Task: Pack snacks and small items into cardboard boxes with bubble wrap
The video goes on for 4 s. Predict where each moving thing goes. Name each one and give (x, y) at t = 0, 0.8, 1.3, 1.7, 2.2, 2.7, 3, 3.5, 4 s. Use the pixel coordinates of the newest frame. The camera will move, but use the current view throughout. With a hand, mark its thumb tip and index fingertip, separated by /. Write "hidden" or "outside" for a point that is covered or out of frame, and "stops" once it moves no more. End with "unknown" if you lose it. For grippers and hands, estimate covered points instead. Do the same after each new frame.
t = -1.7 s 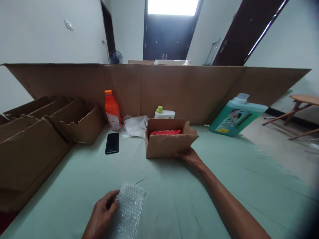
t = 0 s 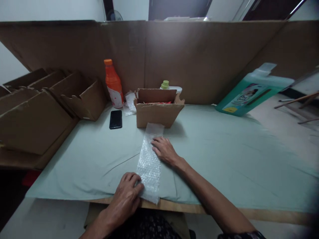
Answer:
bubble wrap sheet: (150, 163) (151, 161) (150, 162) (152, 168) (154, 172) (154, 175) (158, 183) (180, 167) (187, 130)
small cardboard box with red snack packets: (158, 110) (158, 110) (158, 110) (158, 110) (158, 110) (158, 110) (158, 110) (162, 111) (159, 136)
left hand: (134, 198)/(145, 192) (142, 173)/(144, 157) (142, 180)/(146, 168) (144, 186)/(148, 175) (145, 179)/(146, 162) (144, 174)/(142, 156) (153, 181)/(154, 158) (144, 112)/(148, 110) (131, 148)/(137, 142)
right hand: (154, 147)/(151, 144) (161, 185)/(158, 172) (162, 182)/(157, 173) (159, 184)/(153, 177) (160, 176)/(154, 170) (158, 173)/(159, 172) (161, 184)/(158, 170) (184, 165)/(183, 167) (186, 123)/(181, 122)

